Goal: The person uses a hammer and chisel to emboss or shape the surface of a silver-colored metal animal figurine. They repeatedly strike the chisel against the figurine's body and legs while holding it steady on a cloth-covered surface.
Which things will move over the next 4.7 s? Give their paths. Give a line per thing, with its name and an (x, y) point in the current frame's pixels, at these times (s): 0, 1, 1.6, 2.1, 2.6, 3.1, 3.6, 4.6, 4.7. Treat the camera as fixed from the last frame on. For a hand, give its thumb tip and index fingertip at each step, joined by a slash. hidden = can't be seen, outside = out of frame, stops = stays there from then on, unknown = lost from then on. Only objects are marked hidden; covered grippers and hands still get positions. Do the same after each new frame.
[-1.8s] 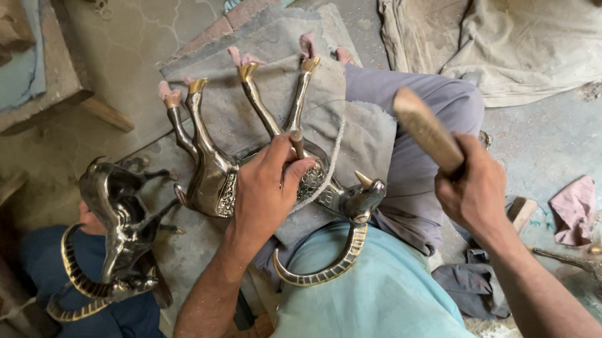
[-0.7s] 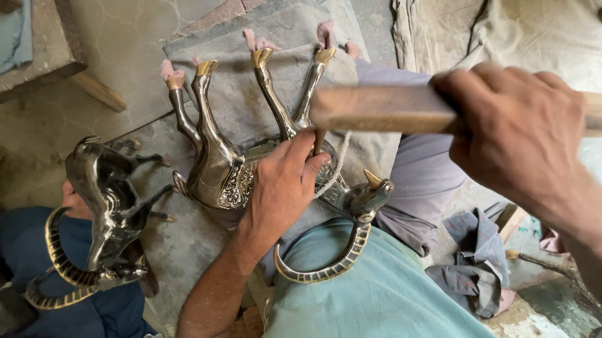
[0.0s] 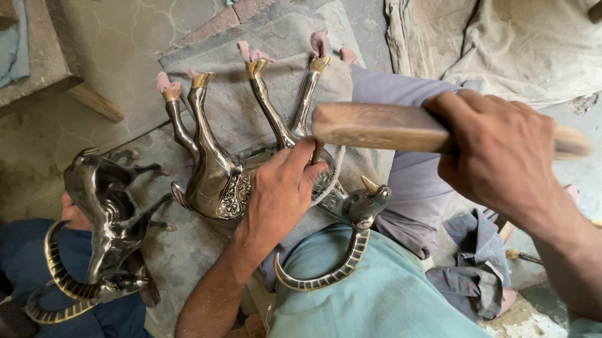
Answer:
wooden mallet stick: (442, 131) (438, 120) (411, 115) (419, 113) (459, 77) (439, 151) (421, 152) (403, 111) (406, 156)
small metal chisel: (317, 151) (284, 158) (304, 160) (310, 156) (312, 158) (311, 163) (312, 161) (287, 159) (287, 158)
left hand: (325, 167)/(314, 140) (306, 167)/(292, 152) (314, 172)/(303, 153) (318, 173)/(307, 148) (318, 174)/(310, 150) (317, 178)/(311, 151) (317, 178)/(309, 155) (302, 172)/(289, 162) (302, 169)/(289, 160)
right hand: (443, 138)/(430, 104) (469, 145)/(464, 111) (427, 114)/(420, 99) (433, 132)/(424, 97) (445, 134)/(428, 105) (448, 162)/(437, 127) (434, 167)/(432, 136) (403, 168)/(424, 134) (413, 151)/(414, 124)

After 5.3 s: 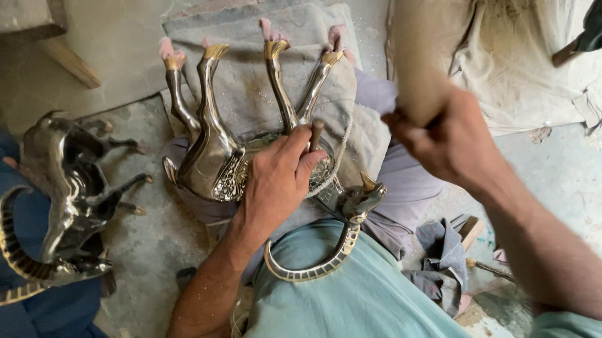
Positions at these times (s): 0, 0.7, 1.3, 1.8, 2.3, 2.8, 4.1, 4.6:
wooden mallet stick: (421, 66) (364, 77) (363, 98) (373, 123) (361, 100) (366, 79) (381, 125) (392, 145)
small metal chisel: (316, 134) (317, 135) (319, 138) (312, 152) (320, 143) (317, 143) hidden hidden
left hand: (324, 154)/(311, 131) (325, 153)/(314, 137) (327, 154)/(317, 141) (327, 156)/(319, 142) (328, 158)/(322, 139) (326, 158)/(315, 145) (321, 161)/(314, 143) (319, 165)/(309, 155)
right hand: (405, 115)/(412, 118) (398, 120)/(397, 98) (409, 111)/(399, 82) (408, 120)/(402, 110) (410, 122)/(410, 91) (403, 123)/(414, 98) (418, 118)/(416, 102) (422, 141)/(422, 121)

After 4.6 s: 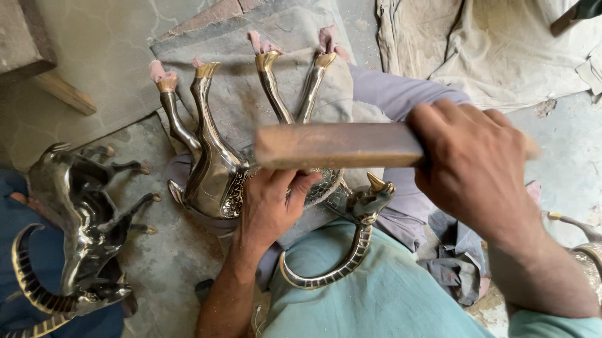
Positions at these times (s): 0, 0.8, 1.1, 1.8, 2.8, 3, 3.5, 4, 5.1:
wooden mallet stick: (390, 146) (428, 174) (428, 184) (447, 112) (412, 134) (439, 142) (477, 190) (456, 183) (424, 165)
small metal chisel: hidden (300, 212) (220, 153) (258, 109) (266, 132) (311, 187) hidden hidden (324, 190)
thin white rope: hidden (343, 193) (302, 170) (307, 166) (324, 179) stops
left hand: (318, 174)/(308, 164) (305, 227)/(296, 208) (237, 156)/(216, 145) (286, 123)/(260, 119) (296, 145)/(282, 134) (327, 196)/(320, 172) (336, 194)/(324, 172) (336, 197)/(329, 176) (339, 195)/(330, 185)
right hand: (421, 140)/(419, 121) (408, 206)/(418, 197) (405, 212)/(414, 201) (428, 169)/(447, 132) (462, 154)/(460, 129) (454, 176)/(473, 154) (485, 185)/(483, 166) (467, 177)/(461, 159) (457, 170)/(444, 151)

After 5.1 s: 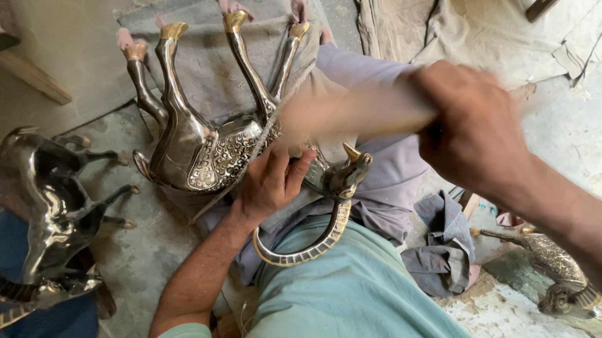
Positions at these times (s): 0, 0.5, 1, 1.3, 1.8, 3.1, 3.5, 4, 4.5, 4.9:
wooden mallet stick: (390, 110) (393, 125) (416, 95) (396, 103) (420, 132) (427, 151) (393, 145) (414, 156) (435, 170) (435, 151)
small metal chisel: (295, 152) (297, 155) (298, 157) (299, 158) hidden hidden hidden hidden hidden (326, 136)
left hand: (312, 156)/(301, 146) (310, 160)/(300, 135) (313, 160)/(302, 142) (316, 161)/(304, 142) (314, 167)/(304, 148) (307, 173)/(296, 153) (307, 169)/(301, 152) (306, 173)/(301, 156) (317, 166)/(313, 144) (336, 150)/(329, 127)
right hand: (424, 112)/(407, 90) (432, 128)/(422, 91) (421, 133)/(423, 93) (423, 128)/(421, 95) (434, 133)/(434, 102) (427, 140)/(425, 129) (431, 156)/(429, 118) (433, 145)/(440, 121) (442, 173)/(440, 145) (416, 181)/(442, 157)

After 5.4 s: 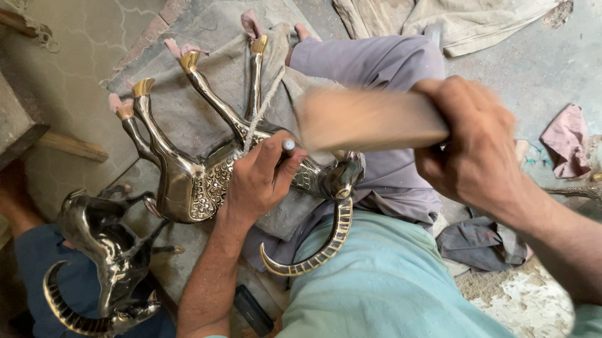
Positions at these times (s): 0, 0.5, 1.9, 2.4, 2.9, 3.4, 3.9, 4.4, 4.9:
wooden mallet stick: (390, 120) (405, 118) (379, 97) (394, 101) (401, 137) (421, 152) (363, 135) (368, 136) (369, 138)
small metal chisel: (287, 148) (276, 142) (295, 145) (296, 148) (294, 145) (240, 174) (268, 180) hidden hidden
left hand: (303, 155)/(290, 137) (295, 151)/(278, 133) (307, 156)/(295, 136) (306, 159)/(297, 134) (304, 160)/(295, 131) (262, 179)/(245, 164) (286, 179)/(270, 171) (280, 180)/(267, 167) (283, 181)/(272, 168)
right hand: (422, 126)/(417, 88) (438, 127)/(426, 84) (414, 114)/(406, 87) (425, 111)/(413, 81) (431, 153)/(420, 125) (400, 179)/(422, 150) (388, 146)/(386, 111) (386, 129)/(364, 107) (389, 133)/(372, 106)

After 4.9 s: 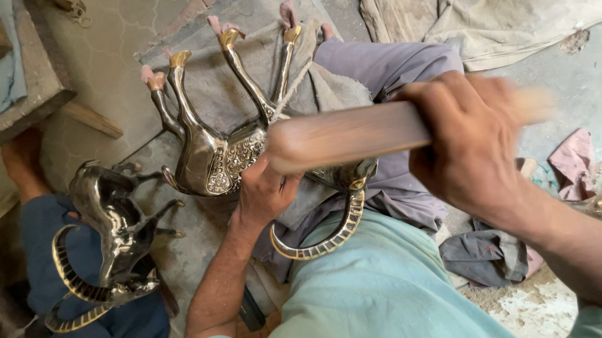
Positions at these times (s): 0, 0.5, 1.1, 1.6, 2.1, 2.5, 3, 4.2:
wooden mallet stick: (400, 127) (433, 124) (390, 124) (406, 126) (396, 157) (411, 153) (465, 123) (429, 144)
small metal chisel: hidden hidden (294, 161) (298, 163) (302, 164) (272, 160) (225, 154) hidden
left hand: (301, 166)/(293, 150) (302, 166)/(295, 155) (309, 163)/(296, 151) (306, 163)/(301, 149) (305, 162)/(302, 152) (298, 169)/(302, 152) (255, 150)/(234, 134) (300, 150)/(291, 122)
right hand: (419, 125)/(409, 95) (418, 110)/(417, 106) (413, 135)/(406, 95) (431, 135)/(418, 102) (418, 159)/(424, 121) (439, 163)/(423, 122) (440, 163)/(470, 152) (448, 149)/(415, 108)

